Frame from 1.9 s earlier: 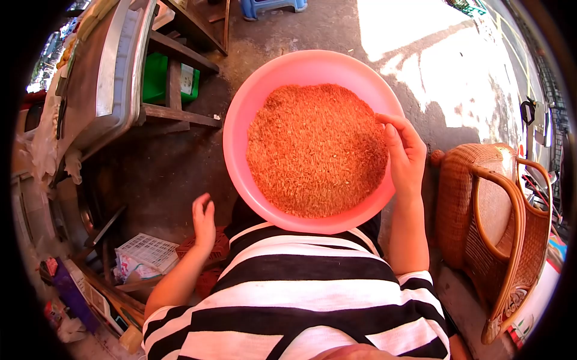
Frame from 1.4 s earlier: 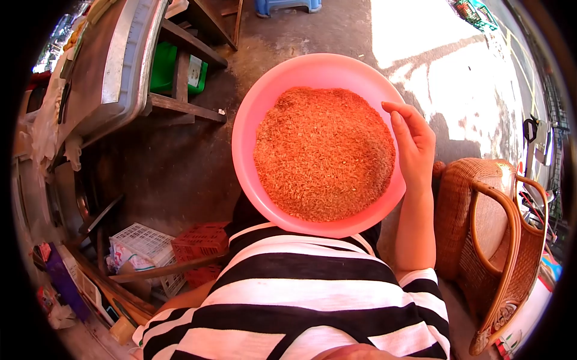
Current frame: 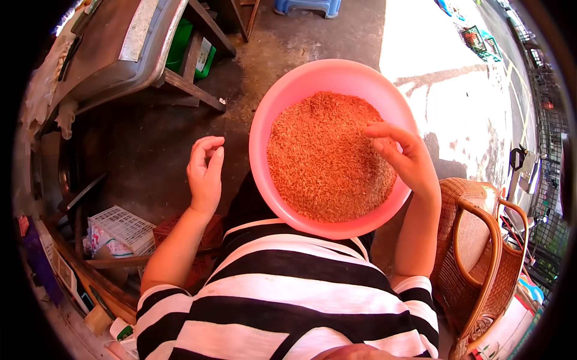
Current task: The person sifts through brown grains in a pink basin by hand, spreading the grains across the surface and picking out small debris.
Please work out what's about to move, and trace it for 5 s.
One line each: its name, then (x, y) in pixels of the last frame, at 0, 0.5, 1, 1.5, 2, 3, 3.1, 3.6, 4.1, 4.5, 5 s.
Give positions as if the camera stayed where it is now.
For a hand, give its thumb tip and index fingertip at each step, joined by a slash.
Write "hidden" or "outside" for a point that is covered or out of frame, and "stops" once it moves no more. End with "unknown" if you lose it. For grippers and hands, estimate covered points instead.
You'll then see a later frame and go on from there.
left hand: (221, 151)/(222, 143) (265, 148)/(252, 123) (264, 149)/(253, 124) (265, 147)/(255, 121) (264, 146)/(254, 121) (262, 144)/(254, 120) (262, 143)/(255, 120) (259, 145)/(252, 122) (262, 143)/(256, 120) (263, 145)/(252, 123) (315, 133)/(313, 116)
right hand: (374, 146)/(369, 134) (294, 115)/(295, 112) (292, 115)/(290, 110) (286, 116)/(287, 111) (299, 110)/(301, 111) (384, 71)/(376, 66) (322, 96)/(318, 93) (300, 181)/(298, 173) (340, 92)/(337, 88) (306, 134)/(311, 133) (404, 140)/(399, 131)

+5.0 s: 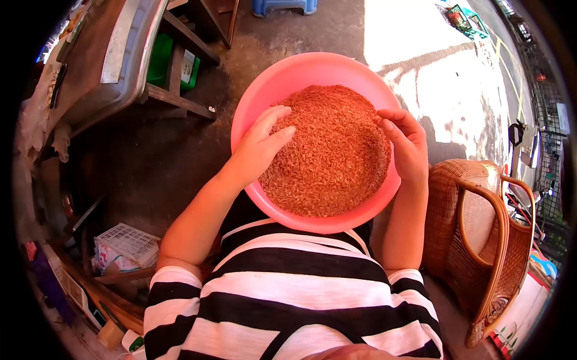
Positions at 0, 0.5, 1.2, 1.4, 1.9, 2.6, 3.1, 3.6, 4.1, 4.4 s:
left hand: (291, 127)/(289, 111) (299, 127)/(297, 115) (300, 143)/(303, 132) (301, 142)/(302, 133) (300, 136)/(306, 132) stops
right hand: (384, 123)/(379, 115) (386, 121)/(388, 109) (350, 135)/(353, 115) (340, 145)/(331, 131) (365, 147)/(364, 133) (302, 157)/(299, 155) (336, 137)/(332, 139) (333, 149)/(326, 143) (350, 146)/(340, 137) (351, 143)/(350, 134)

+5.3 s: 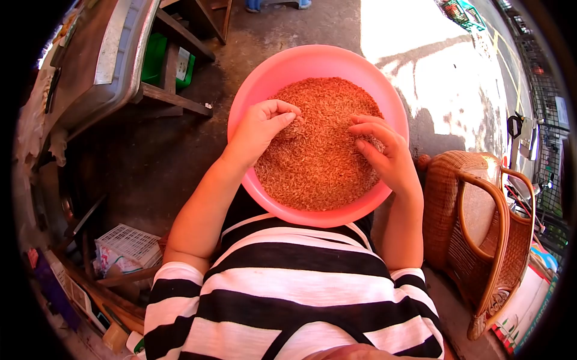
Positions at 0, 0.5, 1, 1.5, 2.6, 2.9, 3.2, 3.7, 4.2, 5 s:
left hand: (292, 114)/(298, 113) (288, 107)/(294, 109) (285, 105)/(292, 108) (283, 104)/(290, 107) (289, 111)/(291, 113) (290, 111)/(291, 112) (279, 96)/(280, 87) (311, 81)/(318, 89) (325, 155)/(331, 132) (336, 83)/(333, 86)
right hand: (359, 144)/(354, 131) (337, 159)/(334, 152) (312, 163)/(306, 158) (319, 159)/(315, 159) (341, 115)/(343, 95) (320, 165)/(316, 142) (377, 131)/(378, 107) (382, 116)/(370, 106) (338, 152)/(339, 138) (372, 90)/(357, 89)

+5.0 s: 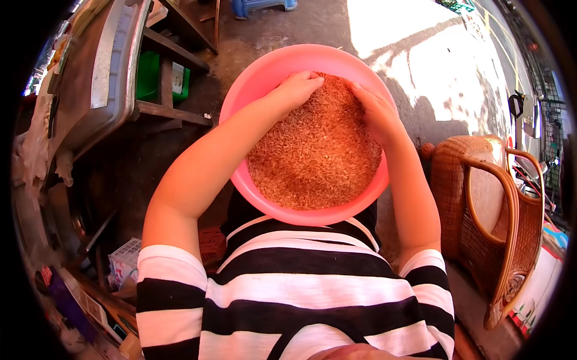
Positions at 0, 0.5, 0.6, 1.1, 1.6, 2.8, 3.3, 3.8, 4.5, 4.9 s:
left hand: (322, 80)/(321, 83) (313, 133)/(318, 124) (309, 148)/(317, 134) (259, 112)/(270, 109) (293, 98)/(304, 99) (316, 74)/(319, 80) (310, 144)/(312, 129) (264, 132)/(268, 111) (260, 106)/(279, 107) (262, 108)/(280, 107)
right hand: (357, 82)/(343, 83) (330, 148)/(330, 131) (326, 166)/(326, 141) (400, 136)/(382, 130) (349, 109)/(334, 101) (344, 79)/(338, 91) (334, 157)/(329, 136) (364, 217)/(345, 195) (296, 202)/(314, 205) (291, 185)/(307, 186)

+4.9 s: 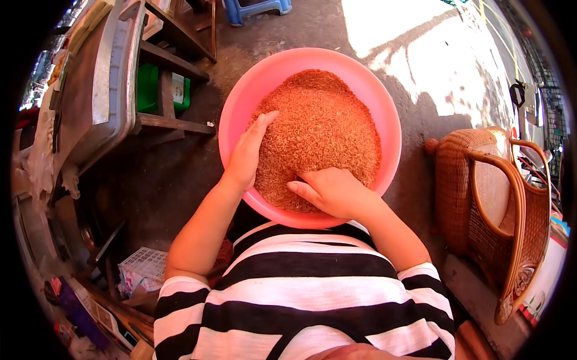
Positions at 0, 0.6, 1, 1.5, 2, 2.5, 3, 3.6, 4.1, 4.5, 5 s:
left hand: (259, 116)/(278, 113) (250, 110)/(275, 110) (251, 110)/(275, 109) (249, 110)/(275, 110) (250, 110)/(276, 112) (249, 109)/(276, 111) (248, 109)/(277, 111) (252, 110)/(279, 113) (252, 111)/(279, 113) (316, 147)/(314, 134) (315, 144)/(323, 142)
right hand: (292, 190)/(309, 190) (336, 138)/(336, 115) (300, 162)/(296, 151) (341, 146)/(346, 121) (294, 183)/(292, 181) (285, 193)/(280, 192) (292, 186)/(289, 185) (352, 131)/(355, 128) (358, 124)/(359, 123) (343, 128)/(339, 128) (328, 142)/(330, 137)

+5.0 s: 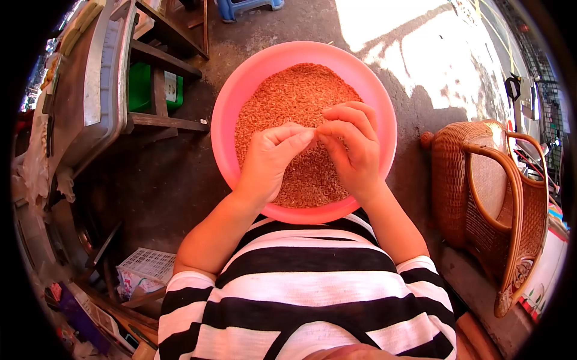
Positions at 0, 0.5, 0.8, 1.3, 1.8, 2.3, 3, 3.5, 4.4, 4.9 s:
left hand: (308, 137)/(317, 136) (310, 131)/(317, 132) (291, 125)/(292, 123) (280, 123)/(276, 111) (276, 119)/(271, 105) (275, 118)/(267, 97) (265, 109)/(267, 98) (302, 110)/(297, 101) (304, 128)/(303, 110) (238, 128)/(255, 123)
right hand: (322, 135)/(324, 130) (332, 128)/(335, 123) (351, 121)/(357, 119) (329, 143)/(328, 138) (339, 125)/(346, 127) (422, 97)/(431, 85) (320, 122)/(320, 97) (309, 119)/(313, 105) (316, 127)/(318, 118) (390, 147)/(374, 140)

